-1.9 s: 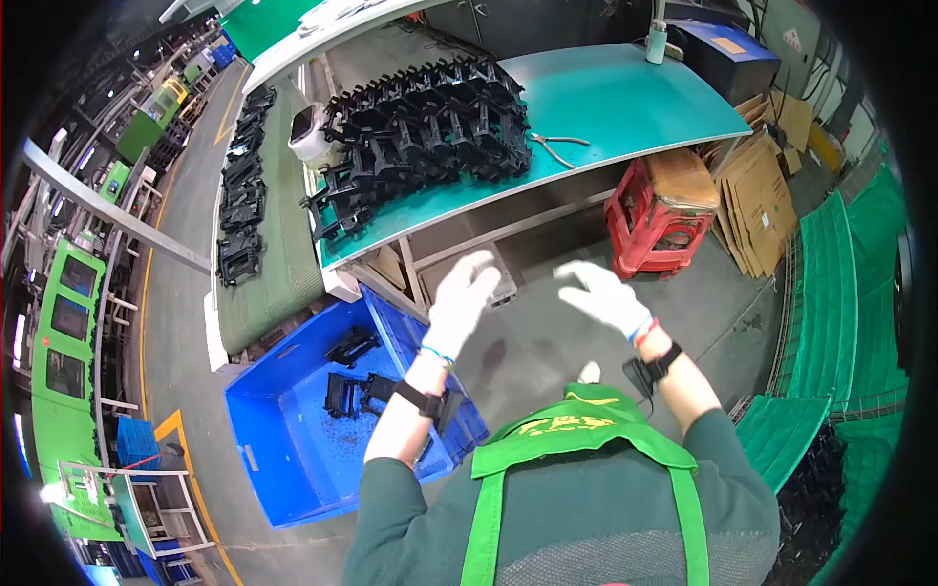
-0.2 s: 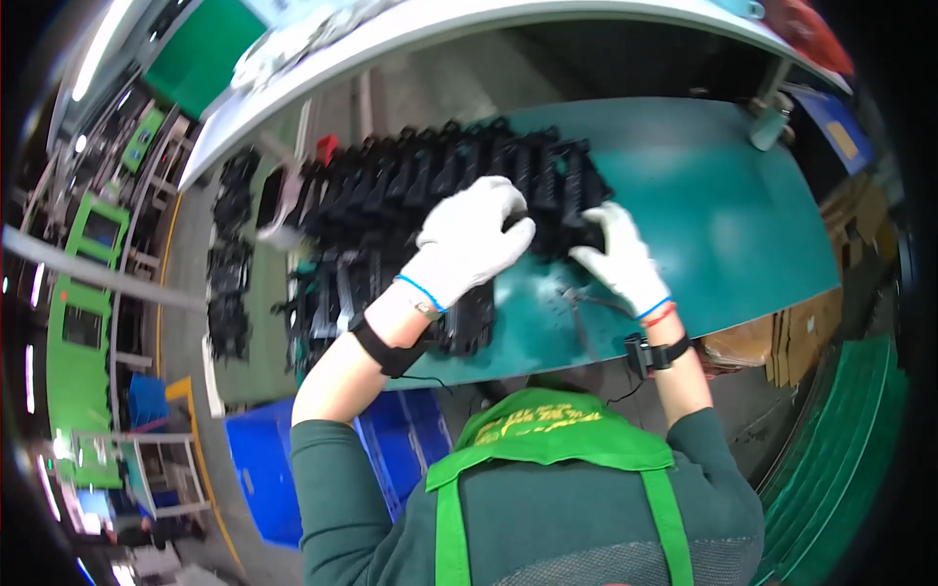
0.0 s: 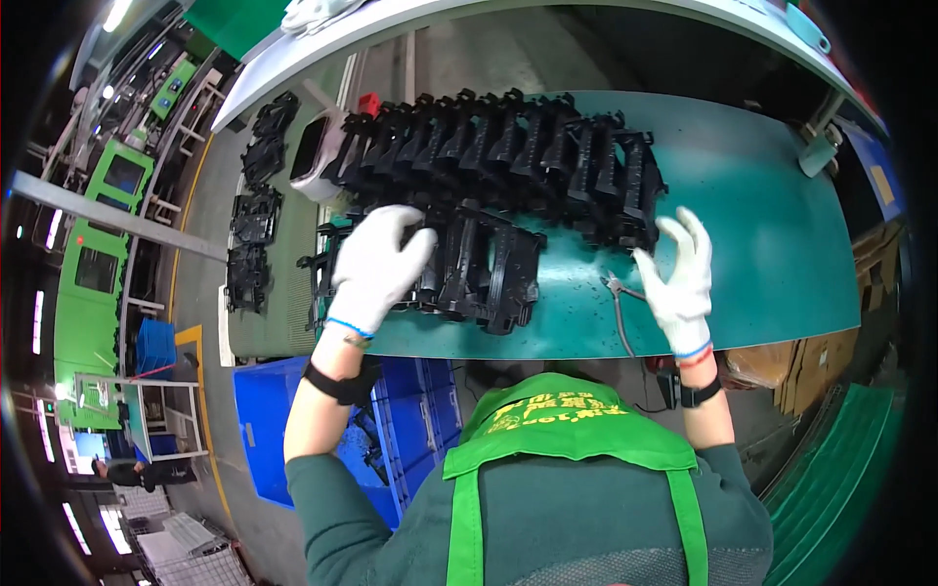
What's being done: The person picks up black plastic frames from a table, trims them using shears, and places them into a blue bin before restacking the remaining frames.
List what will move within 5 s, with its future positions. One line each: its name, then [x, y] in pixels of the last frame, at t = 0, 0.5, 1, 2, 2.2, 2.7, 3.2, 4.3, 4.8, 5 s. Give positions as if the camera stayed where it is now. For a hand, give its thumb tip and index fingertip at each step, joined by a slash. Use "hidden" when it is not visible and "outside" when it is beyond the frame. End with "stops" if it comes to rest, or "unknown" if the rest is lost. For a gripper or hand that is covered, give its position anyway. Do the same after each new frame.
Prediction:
black plastic frame: [511, 278] [513, 268] [701, 296] [689, 198] stops
black plastic frame: [466, 267] [457, 267] [628, 290] [659, 194] stops
black plastic frame: [428, 268] [428, 268] [428, 268] [428, 268] [428, 268] [429, 251] [595, 316] [728, 206] [728, 223] [728, 223]
black plastic frame: [386, 256] [386, 256] [386, 256] [386, 256] [386, 256] [391, 254] [492, 307] [706, 211] stops
left hand: [433, 236]/[418, 219] [428, 277]/[411, 235] [592, 294]/[614, 246] [398, 254]/[374, 230] [339, 277]/[317, 261] [378, 268]/[370, 234] [452, 323]/[475, 276] [550, 231]/[536, 198] [321, 300]/[315, 290] [327, 306]/[327, 289]
right hand: [631, 261]/[654, 224] [485, 322]/[487, 295] [687, 367]/[697, 353] [692, 253]/[703, 224] [650, 264]/[661, 225] [431, 305]/[420, 278] [614, 407]/[620, 379] [728, 262]/[746, 232] [408, 322]/[389, 283] [364, 301]/[360, 276]

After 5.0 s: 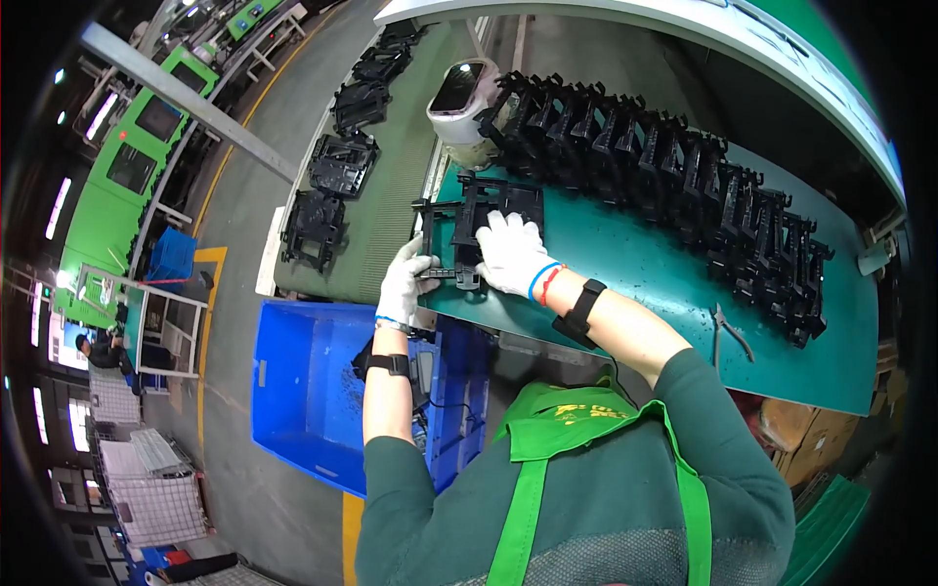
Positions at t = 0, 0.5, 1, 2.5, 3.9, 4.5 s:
black plastic frame: [497, 220] [662, 291] [846, 385] [829, 329] [829, 329] hidden
black plastic frame: [447, 245] [580, 296] [840, 335] [810, 310] [810, 310] hidden
black plastic frame: [314, 229] [314, 229] [314, 229] [315, 239] [316, 179] [486, 203]
black plastic frame: [342, 164] [342, 164] [342, 164] [342, 164] [270, 187] [517, 241]
left hand: [426, 257]/[424, 239] [527, 302]/[536, 245] [844, 335]/[844, 333] [324, 273]/[314, 282] [300, 211]/[297, 210] [470, 243]/[457, 220]
right hand: [484, 263]/[484, 236] [669, 376]/[679, 326] [828, 421]/[839, 407] [565, 323]/[560, 280] [713, 362]/[736, 320] [719, 371]/[736, 327]

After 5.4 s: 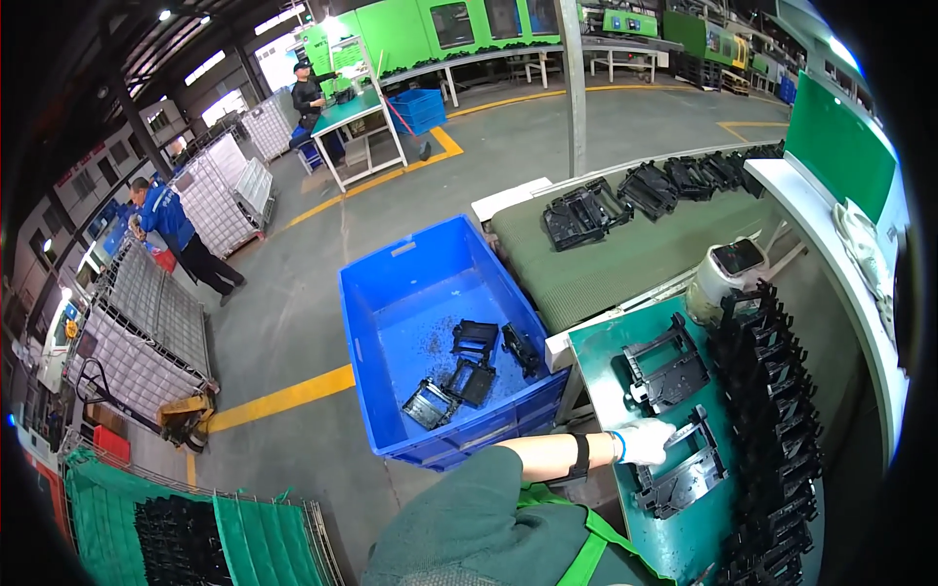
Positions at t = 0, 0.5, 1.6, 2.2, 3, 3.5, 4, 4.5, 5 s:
metal shears: [701, 533] [710, 498] [680, 462] [682, 462] [682, 462] [679, 461] [680, 460] [684, 455] [678, 462]
left hand: [657, 453]/[661, 442] [677, 449]/[679, 424] [657, 462]/[665, 437] [659, 466]/[665, 440] [659, 464]/[666, 438] [658, 464]/[665, 438] [658, 466]/[668, 441] [596, 495]/[597, 481] [477, 288]/[499, 318]
right hand: outside/[703, 583] [702, 500]/[716, 484] [677, 476]/[685, 462] stops

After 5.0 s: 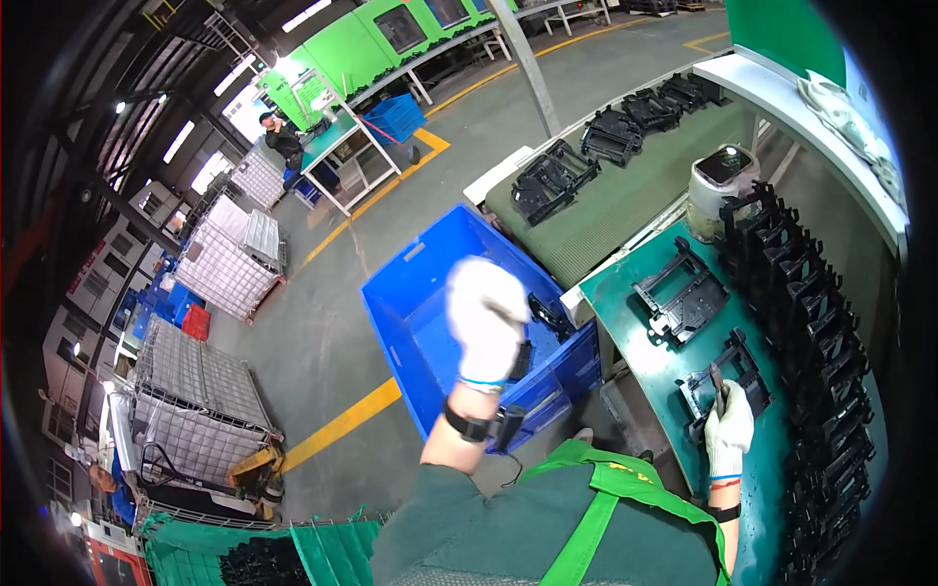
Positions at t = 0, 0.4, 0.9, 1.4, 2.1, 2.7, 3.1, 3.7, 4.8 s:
metal shears: [718, 387] [722, 386] [732, 380] [693, 404] [712, 385] [696, 382] stops
left hand: [462, 267]/[489, 288] [235, 488]/[189, 410] [494, 324]/[488, 327] [540, 369]/[541, 369] [557, 379]/[545, 380] [552, 384]/[541, 379] [547, 386]/[541, 381] [547, 386]/[539, 379] [545, 373]/[535, 374]
right hand: [719, 402]/[724, 382] [724, 402]/[727, 383] [727, 399]/[733, 376] [675, 429]/[705, 390] [708, 413]/[717, 376] [698, 408]/[709, 370] [695, 411]/[707, 373] [692, 405]/[702, 369] [692, 400]/[702, 366]

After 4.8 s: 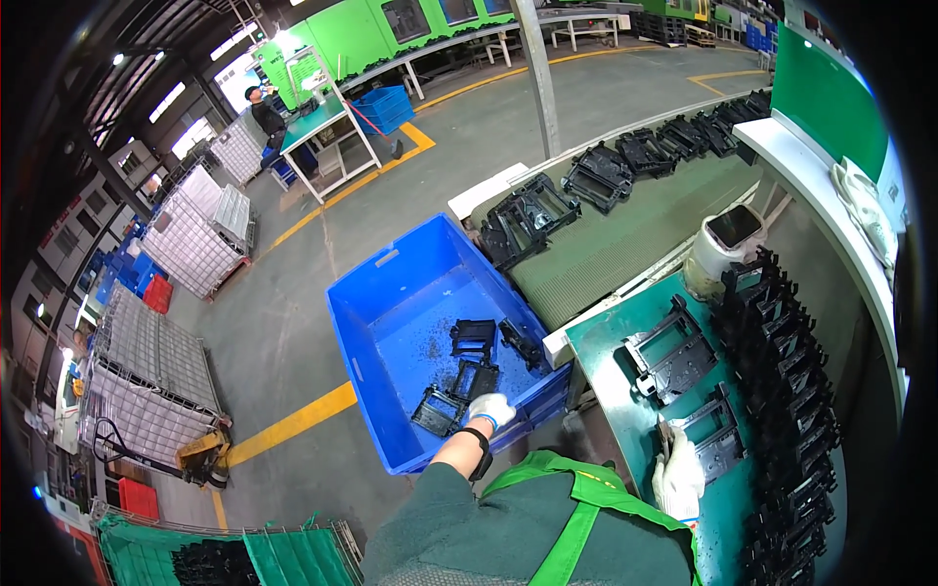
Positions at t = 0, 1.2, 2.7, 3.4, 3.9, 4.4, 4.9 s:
metal shears: [665, 439] hidden [746, 439] [741, 472] [699, 533] [698, 518] [698, 503]
black plastic frame: [705, 437] [705, 453] [700, 425] [723, 448] [699, 465] [726, 460] [714, 479]
left hand: [511, 407]/[500, 406] [687, 449]/[693, 442] [691, 429]/[686, 429] [712, 476]/[695, 465] [681, 506]/[698, 479] [706, 504]/[717, 487] [723, 468]/[733, 462]
right hand: [662, 459]/[677, 429] [656, 487]/[670, 458] [733, 453]/[757, 442] [727, 489]/[743, 486] [699, 527]/[686, 530] [711, 509]/[708, 507] [680, 512]/[719, 475]

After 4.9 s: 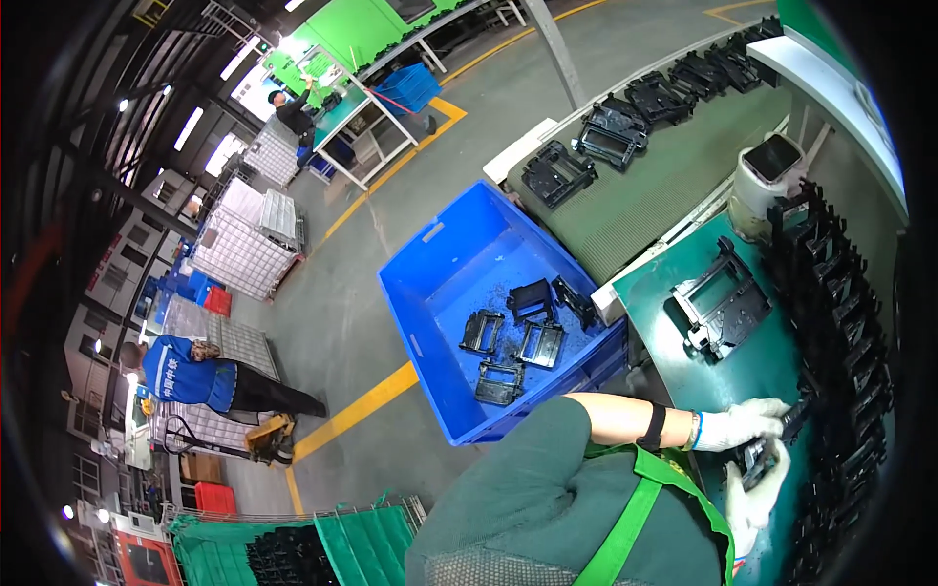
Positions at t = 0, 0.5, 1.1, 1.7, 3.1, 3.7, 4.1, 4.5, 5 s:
metal shears: [756, 466] [736, 463] hidden hidden hidden hidden hidden [587, 380] [637, 387]
black plastic frame: [772, 439] [764, 426] [779, 420] hidden hidden hidden hidden hidden hidden
black plastic frame: [720, 303] [729, 304] [710, 311] [761, 572] hidden hidden hidden hidden hidden
left hand: [781, 427]/[792, 421] [716, 276]/[718, 245] [697, 310]/[712, 275] [770, 584]/[796, 575] unknown
right hand: [739, 475]/[778, 435] [734, 472]/[749, 441] [751, 466]/[767, 451] unknown

